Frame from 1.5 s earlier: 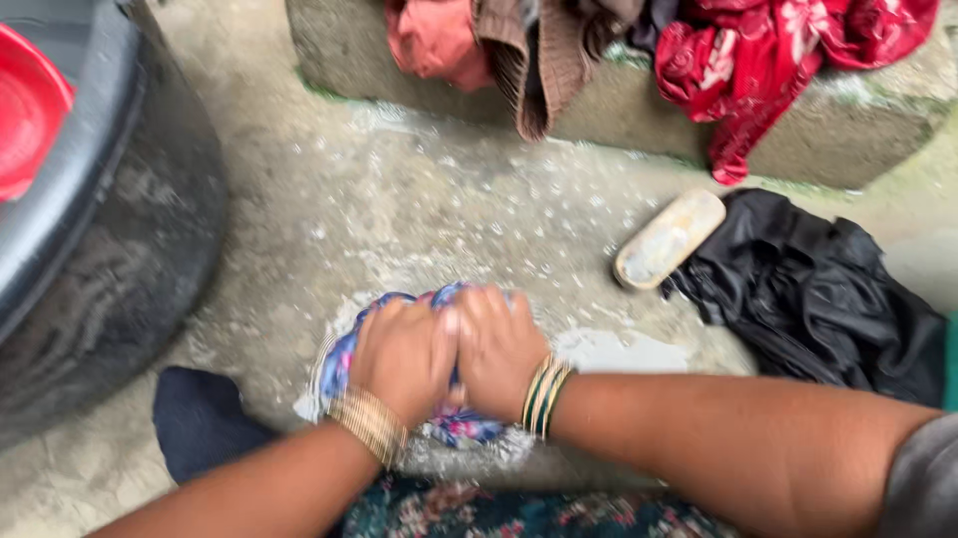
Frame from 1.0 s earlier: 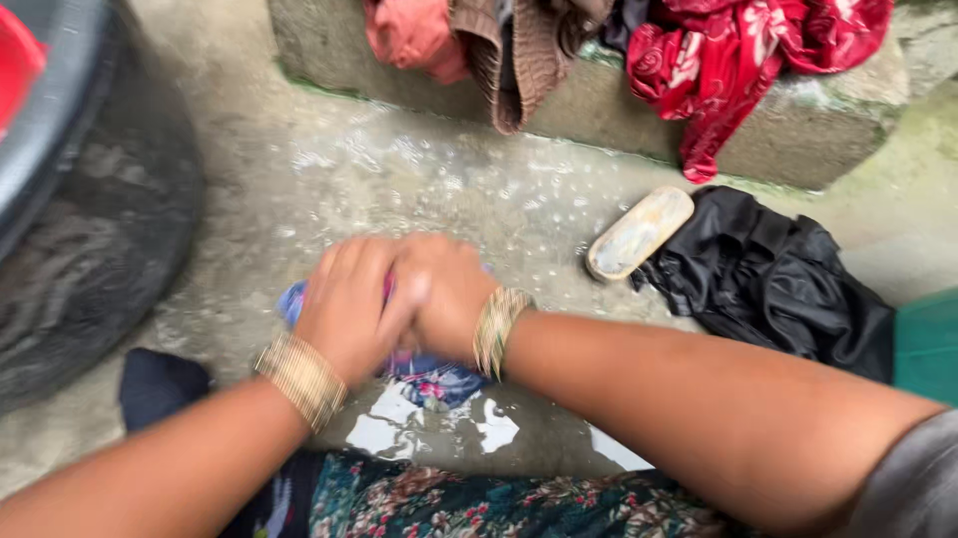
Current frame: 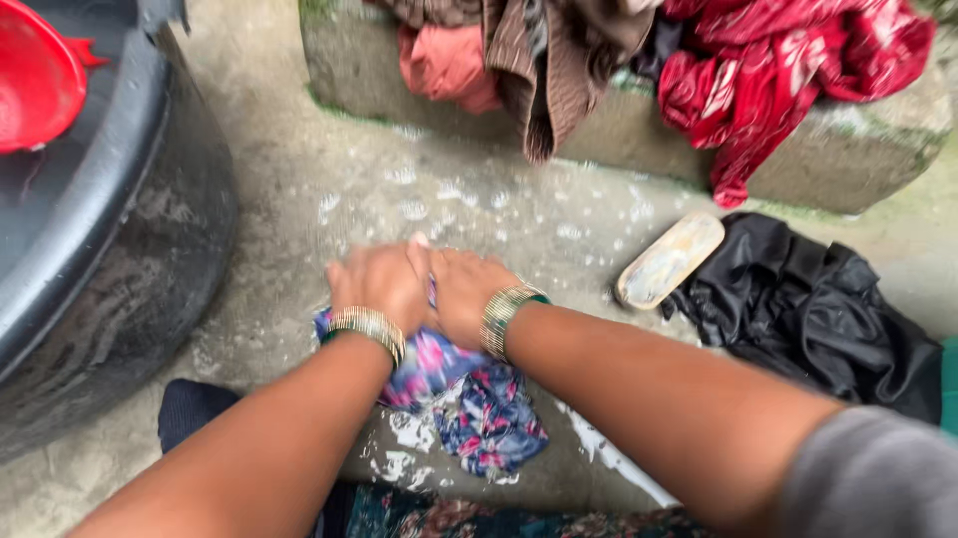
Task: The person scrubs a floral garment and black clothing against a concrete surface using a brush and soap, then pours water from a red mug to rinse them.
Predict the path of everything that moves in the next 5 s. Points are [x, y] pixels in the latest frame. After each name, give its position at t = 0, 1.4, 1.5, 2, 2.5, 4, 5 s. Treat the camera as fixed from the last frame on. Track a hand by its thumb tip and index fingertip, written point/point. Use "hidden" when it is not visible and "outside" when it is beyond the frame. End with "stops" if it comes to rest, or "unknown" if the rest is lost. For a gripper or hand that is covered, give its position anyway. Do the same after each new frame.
blue floral garment: [446, 374] [456, 379] [446, 373] [457, 409] [451, 401] [435, 372] [419, 371]
left hand: [418, 244]/[406, 270] [342, 257]/[307, 229] [356, 251]/[300, 212] [450, 236]/[434, 239] [440, 249]/[433, 266] [409, 221]/[402, 235] [421, 327]/[411, 323]
right hand: [414, 315]/[431, 260] [461, 365]/[515, 240] [436, 368]/[490, 236] [433, 272]/[456, 219] [426, 318]/[450, 262] [388, 292]/[403, 241] [425, 417]/[438, 304]

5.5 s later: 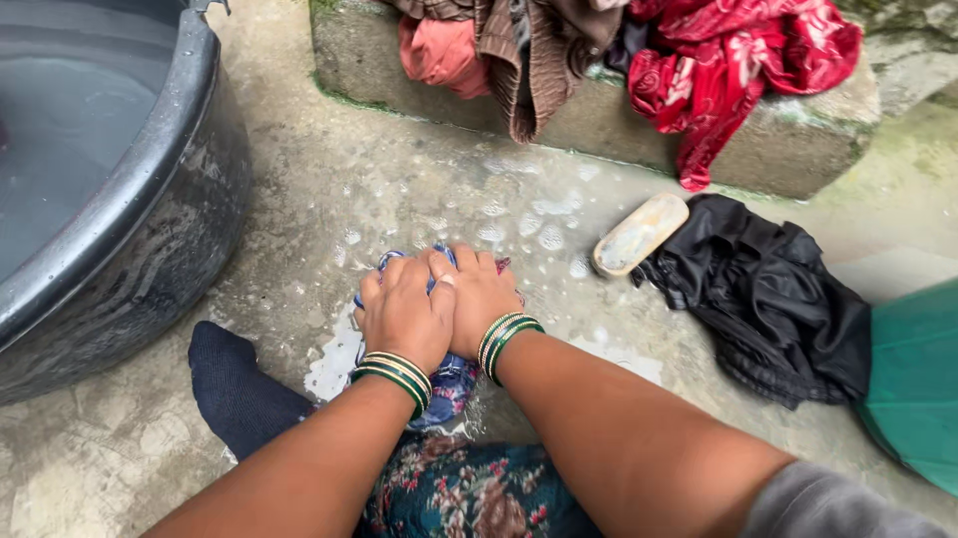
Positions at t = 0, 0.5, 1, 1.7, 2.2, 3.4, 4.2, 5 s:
blue floral garment: [434, 344] [440, 358] [430, 359] [454, 364] [440, 374] [398, 378] [398, 378] [451, 306]
red plastic mug: hidden hidden hidden hidden hidden [60, 120] [135, 6] [147, 105]
left hand: [449, 286]/[427, 274] [436, 247]/[430, 260] [429, 243]/[423, 253] [452, 306]/[430, 311] [422, 285]/[415, 306] [47, 125]/outside [133, 179]/[55, 140] [457, 309]/[423, 250]
right hand: [426, 319]/[425, 255] [419, 293]/[437, 274] [419, 298]/[445, 257] [417, 397]/[432, 300] [414, 348]/[432, 298] [139, 199]/[207, 206] [366, 215]/[356, 190] [462, 368]/[472, 248]

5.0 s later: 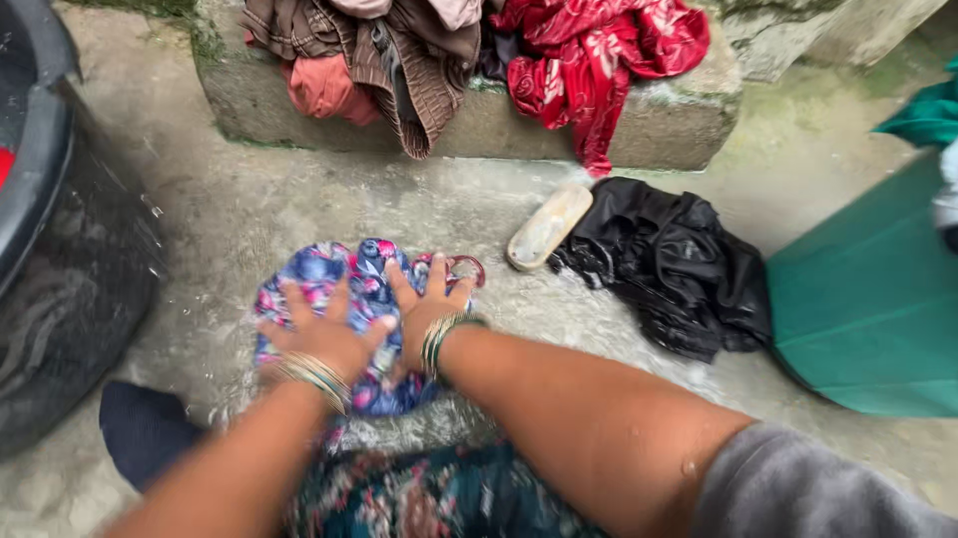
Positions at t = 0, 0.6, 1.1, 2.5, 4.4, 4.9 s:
blue floral garment: [362, 321] [360, 273] [393, 355] [373, 326] outside outside
left hand: [382, 324]/[338, 272] [394, 322]/[359, 300] [407, 264]/[392, 266] [359, 293]/[352, 298] unknown
right hand: [392, 382]/[386, 262] [396, 321]/[380, 260] [375, 357]/[379, 249] [348, 341]/[358, 280] outside [577, 210]/[632, 150]

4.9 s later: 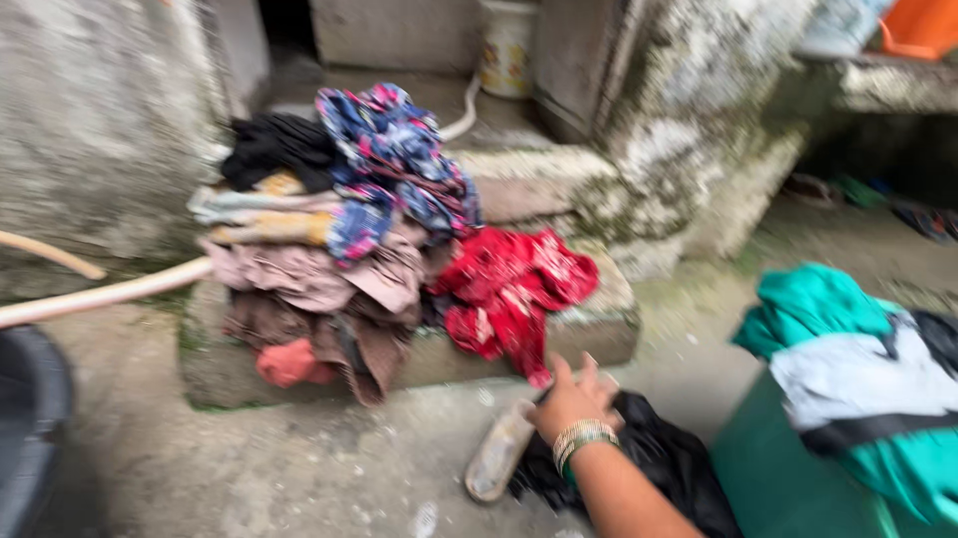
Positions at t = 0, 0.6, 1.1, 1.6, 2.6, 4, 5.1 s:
black shorts: [651, 463] [460, 419] outside outside outside outside outside
left hand: [344, 521]/[324, 497] outside/[301, 524] [237, 494]/[205, 510] [301, 508]/outside outside [91, 516]/[117, 482] outside/[245, 524]
right hand: [520, 414]/[555, 352] [515, 391]/[484, 360] outside/[349, 457] outside/[321, 530] [399, 429]/[411, 425] [507, 408]/[489, 398] [371, 511]/[348, 476]

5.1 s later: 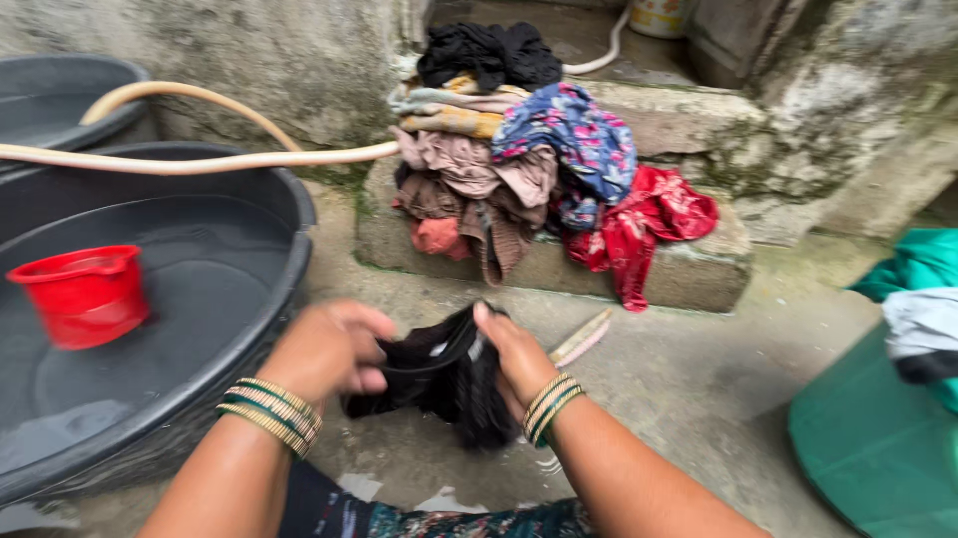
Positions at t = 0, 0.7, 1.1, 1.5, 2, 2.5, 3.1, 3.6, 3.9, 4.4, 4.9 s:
black shorts: [437, 377] [359, 271] [435, 346] [421, 334] [426, 340] [425, 357] [417, 365] [404, 371] [419, 363] [410, 369] [413, 361]
cream oval scrub brush: [581, 339] [581, 339] [581, 339] [581, 339] [503, 317] [437, 380] [347, 332] [330, 328] [443, 370] [426, 351] [407, 333]
left hand: [377, 347]/[395, 333] [375, 217]/[400, 217] [365, 318]/[372, 315] [570, 385]/[565, 332] [477, 370]/[478, 320] [443, 414]/[422, 381] [375, 347]/[362, 316] [359, 334]/[341, 317] [430, 398]/[409, 374] [424, 378]/[399, 359] [405, 363]/[383, 342]
right hand: [470, 372]/[457, 342] [422, 304]/[365, 300] [504, 444]/[487, 432] [492, 467]/[467, 425] [507, 447]/[461, 406] [490, 449]/[476, 401] [446, 465]/[473, 387] [458, 509]/[470, 404] [468, 512]/[476, 402] [473, 514]/[465, 402] [481, 507]/[463, 395]

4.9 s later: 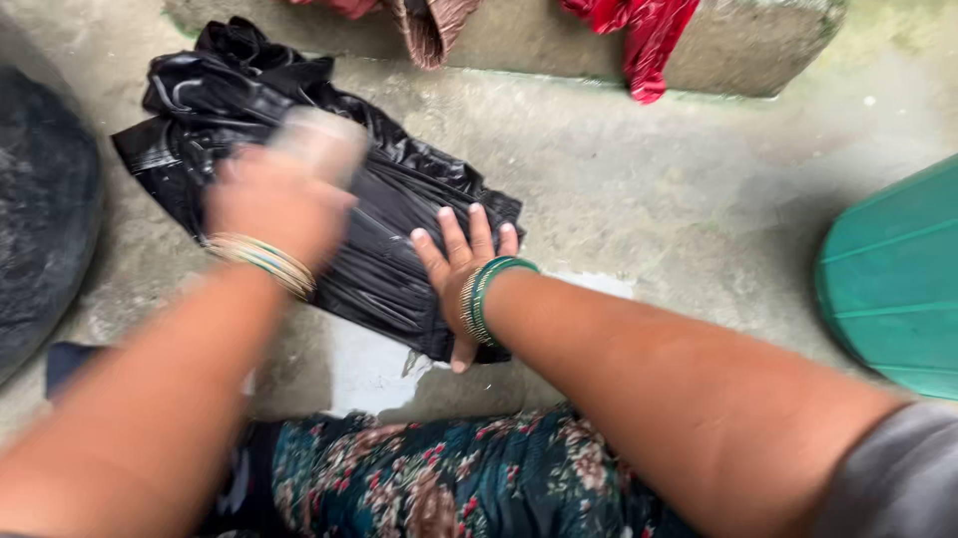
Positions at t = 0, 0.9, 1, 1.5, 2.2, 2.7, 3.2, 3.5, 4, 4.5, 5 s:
black shorts: [329, 202] [301, 255] [310, 249] [314, 274] [313, 276] [315, 271] [339, 270] [324, 273] [318, 276] [320, 275] [384, 308]
cream oval scrub brush: [311, 157] [403, 229] [435, 264] [374, 222] [348, 214] [371, 215] [318, 188] [188, 166] [169, 167] [180, 167] [334, 240]
left hand: [320, 203]/[278, 175] [411, 279]/[405, 214] [421, 294]/[426, 247] [381, 263]/[377, 208] [368, 251]/[356, 187] [385, 258]/[378, 196] [334, 242]/[317, 213] [254, 204]/[222, 173] [237, 195]/[192, 157] [232, 189]/[191, 156] [351, 264]/[320, 209]
right hand: [460, 380]/[416, 241] [420, 388]/[403, 268] [428, 400]/[393, 274] [427, 418]/[393, 272] [423, 419]/[389, 275] [385, 423]/[375, 285] [400, 423]/[366, 305] [393, 426]/[351, 299] [400, 428]/[354, 303] [408, 407]/[356, 298] [418, 347]/[425, 267]

